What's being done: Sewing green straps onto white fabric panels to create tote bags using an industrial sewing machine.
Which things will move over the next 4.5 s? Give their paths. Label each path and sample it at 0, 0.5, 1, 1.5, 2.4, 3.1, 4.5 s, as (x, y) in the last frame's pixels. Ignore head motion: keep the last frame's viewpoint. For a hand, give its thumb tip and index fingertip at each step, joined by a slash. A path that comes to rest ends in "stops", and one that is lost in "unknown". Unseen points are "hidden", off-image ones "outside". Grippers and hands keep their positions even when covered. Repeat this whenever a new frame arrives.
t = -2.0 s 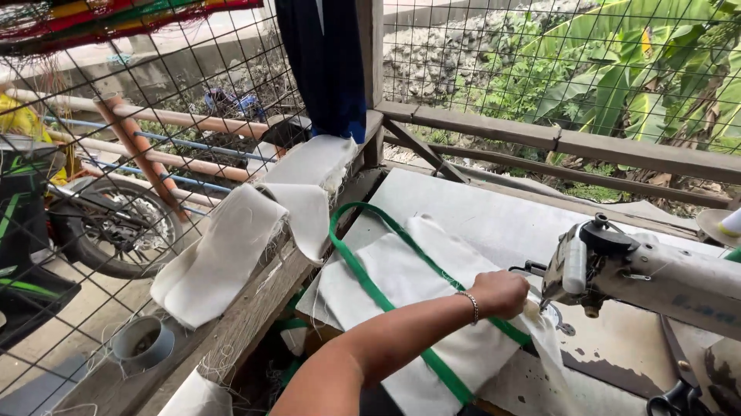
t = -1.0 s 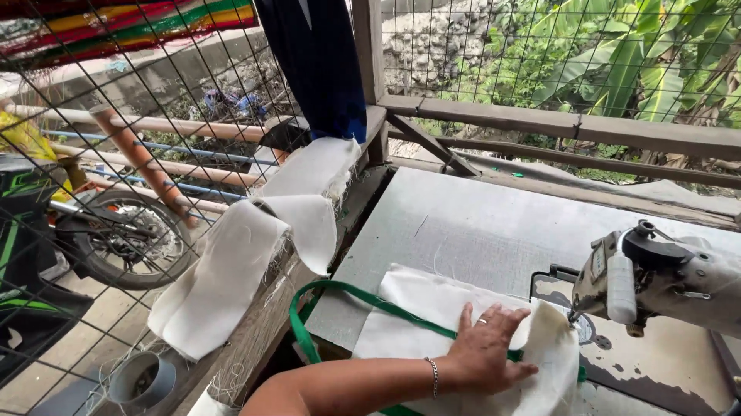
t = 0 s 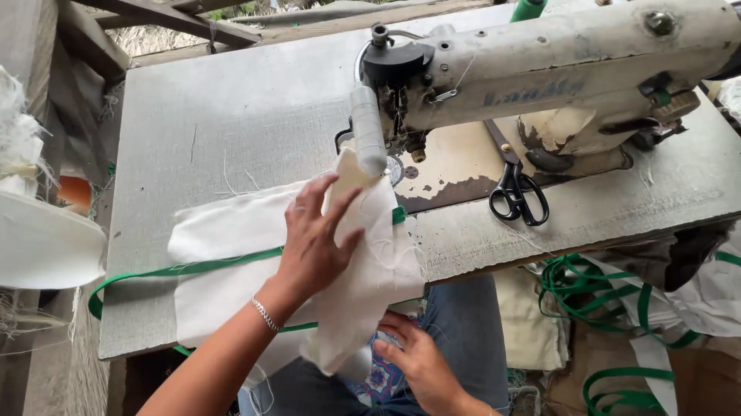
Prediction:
white fabric tote bag with green straps: (299, 272) (287, 261) (290, 255) (293, 259) (304, 270) (307, 275) (309, 265)
left hand: (359, 231)/(357, 190) (356, 242)/(355, 210) (358, 242)/(361, 213) (401, 361)/(396, 340) (388, 376)/(398, 368) (387, 253)/(390, 208) (382, 378)/(395, 371)
right hand: (375, 341)/(369, 317) (409, 315)/(419, 291) (418, 319)/(438, 245) (399, 326)/(399, 305) (424, 352)/(416, 345) (415, 380)/(423, 385) (432, 363)/(423, 358)

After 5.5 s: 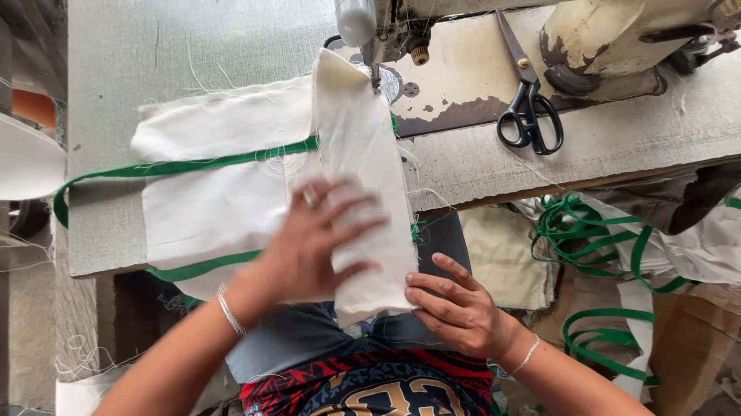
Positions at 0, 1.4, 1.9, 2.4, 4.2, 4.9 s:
white fabric tote bag with green straps: (278, 191) (270, 141) (297, 143) (295, 138) (311, 125) (262, 143)
right hand: (418, 314)/(415, 314) (399, 220)/(398, 218) (405, 219)/(406, 227) (400, 223)/(396, 227) outside (398, 224)/(403, 217)

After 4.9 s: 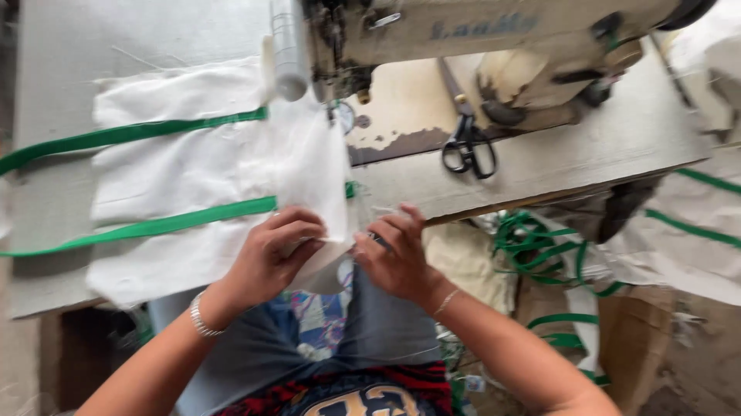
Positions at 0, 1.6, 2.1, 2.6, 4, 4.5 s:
white fabric tote bag with green straps: (220, 179) (198, 179) (191, 200) (218, 190) (220, 172) (212, 115)
left hand: (317, 243)/(322, 242) (311, 253)/(316, 250) (310, 260)/(313, 258) (311, 255)/(318, 252) (309, 255)/(327, 224) (298, 195)/(317, 166)
right hand: (354, 249)/(357, 242) (425, 242)/(415, 223) unknown

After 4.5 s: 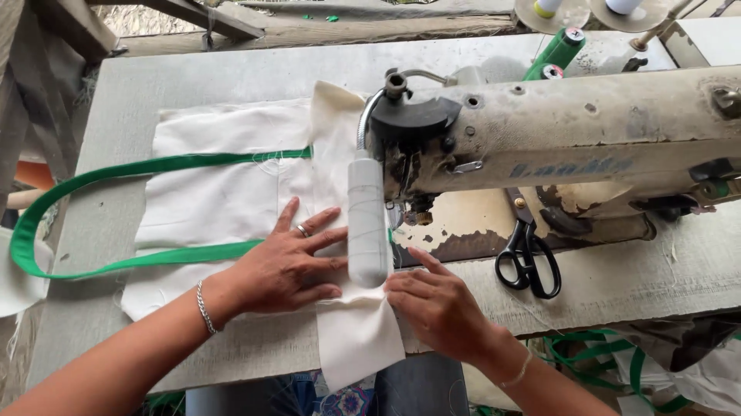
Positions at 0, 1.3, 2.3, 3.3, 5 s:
white fabric tote bag with green straps: (264, 208) (265, 200) (269, 194) (264, 151) (255, 152)
left hand: (340, 294)/(362, 262) (368, 318)/(379, 284) (366, 327)/(371, 285) (360, 261)/(355, 245) (363, 258)/(365, 233)
right hand: (397, 293)/(391, 303) (394, 301)/(389, 285) (393, 305)/(387, 290) (386, 250)/(385, 238) unknown

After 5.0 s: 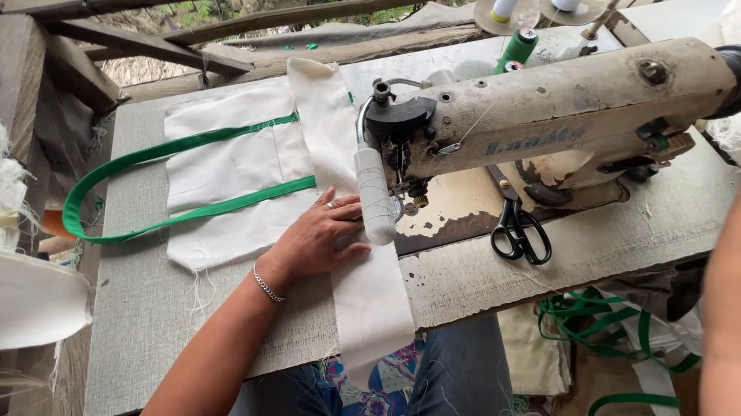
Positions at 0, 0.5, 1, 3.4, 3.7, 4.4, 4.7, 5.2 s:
white fabric tote bag with green straps: (269, 168) (272, 170) (280, 166) (300, 221) (326, 299) (277, 322) (267, 316) (265, 320)
black sewing machine handwheel: (725, 81) (736, 77) outside (733, 100) stops
left hand: (374, 249)/(372, 228) (376, 250)/(373, 232) (375, 246)/(367, 243) (299, 204)/(291, 192) (335, 227)/(330, 223) (354, 232)/(341, 212) (325, 196)/(311, 210) (352, 345)/(365, 311)

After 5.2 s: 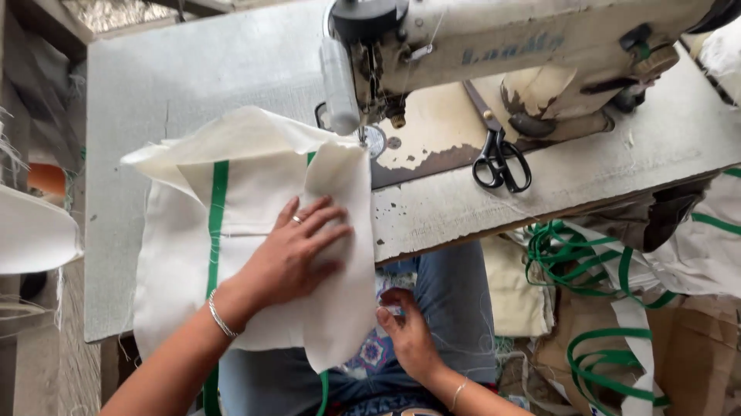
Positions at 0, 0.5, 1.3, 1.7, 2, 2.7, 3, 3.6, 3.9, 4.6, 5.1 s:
white fabric tote bag with green straps: (255, 243) (261, 233) (273, 243) (269, 238) (269, 230) (271, 240) (268, 234) (246, 222) (242, 222) (261, 239) (262, 226)
left hand: (339, 264)/(351, 231) (302, 171)/(310, 179) (351, 302)/(370, 231) (236, 133)/(245, 138) (237, 120)/(244, 131) (241, 150)/(258, 152) (235, 128)/(245, 132) (229, 115)/(238, 121) (225, 115)/(236, 121) (248, 156)/(261, 159) (225, 94)/(235, 99)
right hand: (382, 310)/(383, 301) (374, 276)/(354, 274) (378, 300)/(378, 312) (379, 177)/(373, 167) (361, 168)/(361, 149) (367, 179)/(371, 155) (361, 187)/(362, 161) (350, 196)/(361, 154) (349, 197)/(362, 153) (358, 198)/(377, 147) (359, 196)/(367, 152)

